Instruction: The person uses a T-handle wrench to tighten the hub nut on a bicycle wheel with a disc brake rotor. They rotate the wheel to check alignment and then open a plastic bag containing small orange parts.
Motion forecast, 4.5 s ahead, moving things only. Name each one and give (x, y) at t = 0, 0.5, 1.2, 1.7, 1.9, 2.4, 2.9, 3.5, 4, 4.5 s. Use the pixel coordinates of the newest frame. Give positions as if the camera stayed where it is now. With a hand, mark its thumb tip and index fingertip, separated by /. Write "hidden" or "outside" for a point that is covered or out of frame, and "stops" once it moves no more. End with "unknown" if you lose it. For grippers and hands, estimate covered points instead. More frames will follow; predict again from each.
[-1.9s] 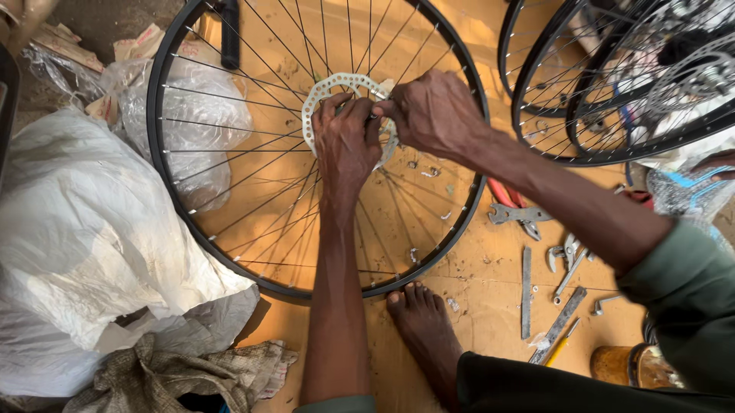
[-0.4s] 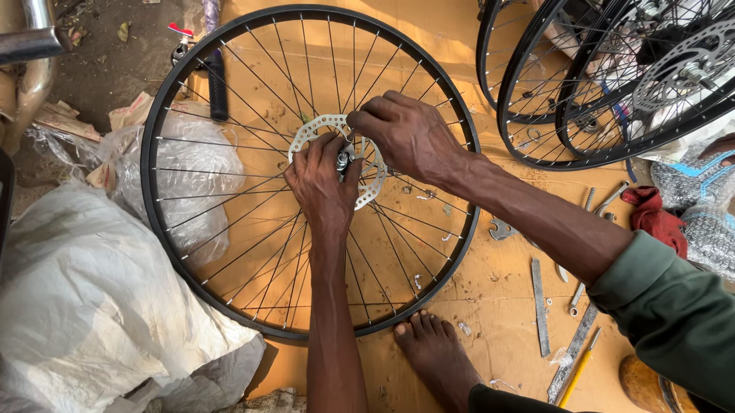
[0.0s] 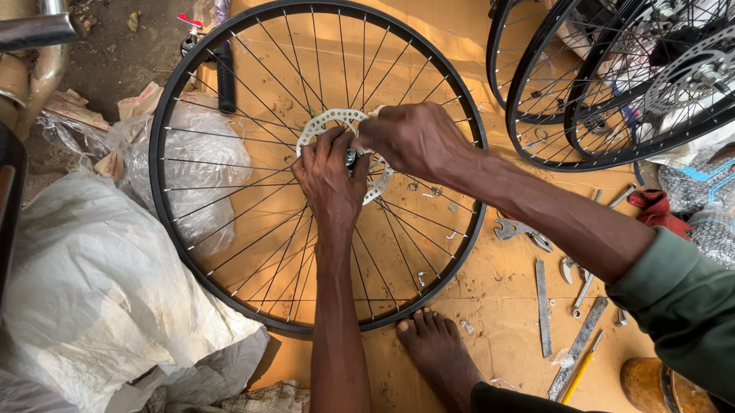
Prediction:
metal T-handle wrench: (361, 140) (361, 141) (364, 129) (364, 123) (366, 127) (367, 132) (363, 127) (364, 131) (360, 135) (366, 122)
left hand: (369, 152)/(349, 132) (364, 138)/(354, 132) stops
right hand: (361, 142)/(369, 133) (388, 116)/(378, 110) (379, 128)/(331, 120) (354, 112)/(392, 128) (363, 127)/(392, 123) (352, 109)/(377, 122) (350, 103)/(378, 143) (352, 108)/(382, 146) (356, 125)/(392, 118) (380, 131)/(373, 99)

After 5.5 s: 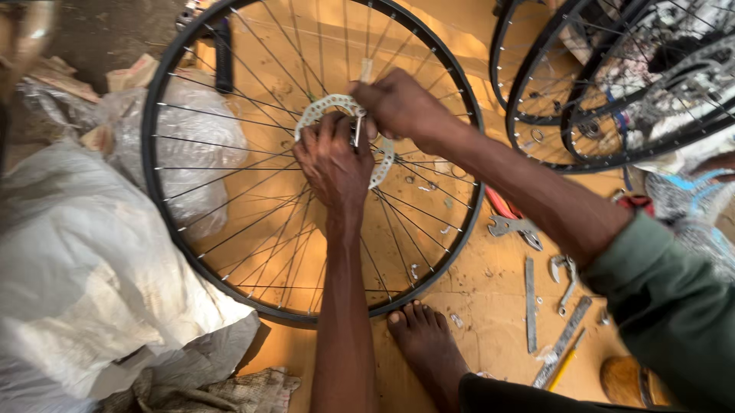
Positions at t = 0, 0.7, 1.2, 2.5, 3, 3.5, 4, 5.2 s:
metal T-handle wrench: (361, 112) (371, 117) (351, 101) (368, 113) (360, 109) (356, 122) (351, 110) (342, 134)
left hand: (360, 125)/(348, 119) (361, 131)/(351, 122) (363, 130)/(350, 120) (366, 142)/(327, 109) (364, 159)/(330, 129) (367, 159)/(337, 134) (363, 156)/(337, 134) (332, 152)/(340, 125)
right hand: (344, 88)/(371, 127) (357, 93)/(379, 134) (349, 106)/(402, 117) (380, 109)/(367, 95) (369, 108)/(368, 92) (363, 125)/(357, 107) (352, 122)/(369, 115) (350, 129)/(351, 98)

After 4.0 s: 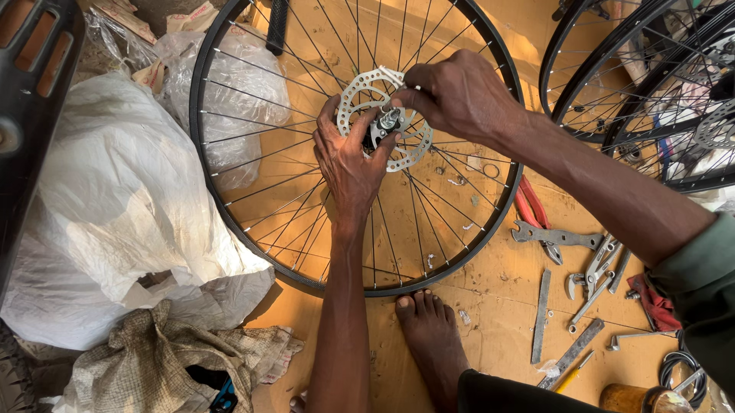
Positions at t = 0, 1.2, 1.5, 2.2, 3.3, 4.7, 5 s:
metal T-handle wrench: (395, 89) (385, 110) (380, 101) (395, 96) (395, 100) (378, 116) (371, 112)
left hand: (398, 138)/(376, 113) (369, 129)/(381, 103) (380, 123)/(382, 117) (379, 116)/(383, 106) (382, 119)/(387, 107) stops
right hand: (394, 101)/(411, 97) (394, 106)/(400, 75) (384, 117)/(416, 126) (393, 103)/(414, 80) (394, 98)/(421, 82) (388, 102)/(411, 112) (387, 121)/(399, 103)

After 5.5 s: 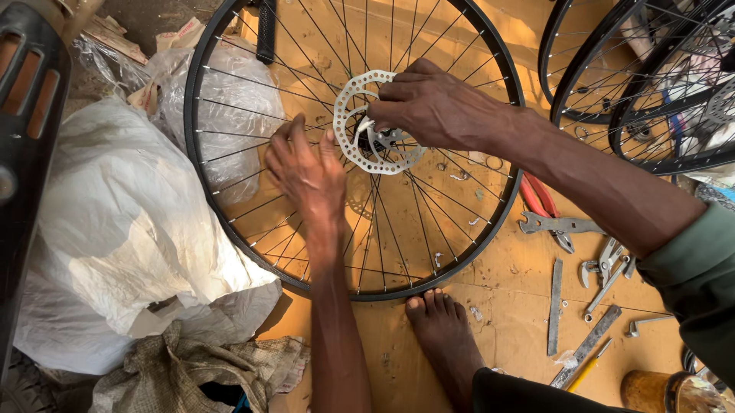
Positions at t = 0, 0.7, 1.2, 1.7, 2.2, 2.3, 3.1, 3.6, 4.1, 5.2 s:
metal T-handle wrench: (369, 126) (390, 114) (418, 126) (420, 127) (418, 118) (417, 118) (406, 132) (441, 110) (420, 104) (404, 109)
left hand: (328, 133)/(300, 117) (337, 169)/(327, 168) (238, 145)/(184, 140) (206, 148)/(205, 159) (216, 185)/(218, 198) (221, 194)/(225, 208) (223, 188)/(219, 195) (239, 178)/(195, 192) (237, 184)/(205, 194) (236, 188)/(200, 201)
right hand: (389, 127)/(380, 117) (403, 121)/(392, 107) (429, 127)/(408, 118) (421, 123)/(439, 119) (417, 117)/(440, 130) (417, 115)/(437, 128) (411, 130)/(423, 135) (438, 122)/(427, 116) (429, 107)/(418, 95) (427, 115)/(391, 110)

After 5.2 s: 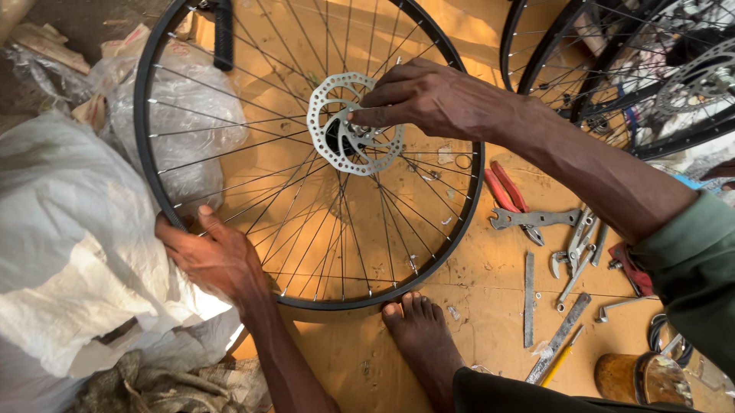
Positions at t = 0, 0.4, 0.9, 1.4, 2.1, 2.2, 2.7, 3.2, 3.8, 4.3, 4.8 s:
metal T-handle wrench: (370, 112) (373, 115) (376, 117) (384, 109) (401, 94) (395, 106) (396, 112) (379, 108) (379, 118) stops
left hand: (201, 201)/(162, 217) (193, 224)/(198, 234) (318, 290)/(316, 299) (328, 272)/(328, 286) (254, 258)/(254, 270) (224, 243)/(216, 259) (215, 222)/(215, 225) (223, 223)/(222, 232) (197, 252)/(230, 247) (172, 199)/(202, 210) (231, 264)/(258, 263)
right hand: (394, 118)/(357, 114) (371, 116)/(380, 112) (374, 107)/(393, 111) (380, 91)/(399, 100) (391, 107)/(389, 98) (393, 114)/(388, 106) (390, 124)/(385, 115) (388, 110)/(379, 111) (369, 116)/(389, 114) (395, 123)/(388, 114) (383, 109)/(406, 115)

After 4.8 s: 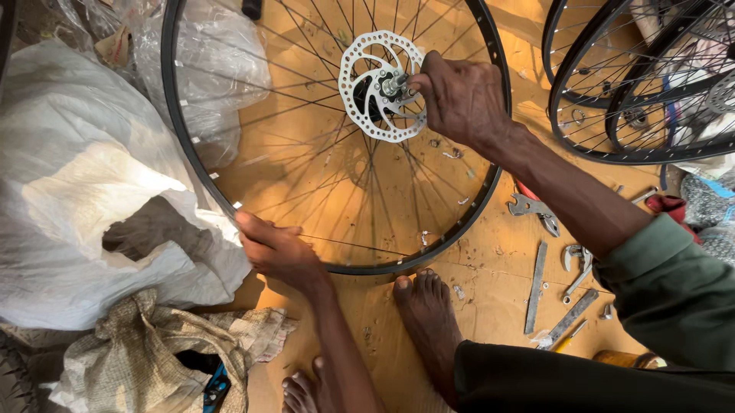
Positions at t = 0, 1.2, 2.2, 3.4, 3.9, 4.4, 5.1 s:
metal T-handle wrench: (410, 87) (421, 71) (415, 79) (417, 80) (421, 71) (431, 62) (450, 89)
left hand: (245, 219)/(270, 222) (228, 161)/(229, 168) (210, 166)/(212, 168) (305, 244)/(294, 252) (263, 216)/(220, 213) (228, 177)/(216, 170) (232, 193)/(225, 185)
right hand: (413, 77)/(436, 86) (422, 87)/(425, 84) (429, 87)/(399, 80) (420, 60)/(440, 71) (415, 91)/(423, 75) (417, 81)/(418, 76) (454, 98)/(444, 85)

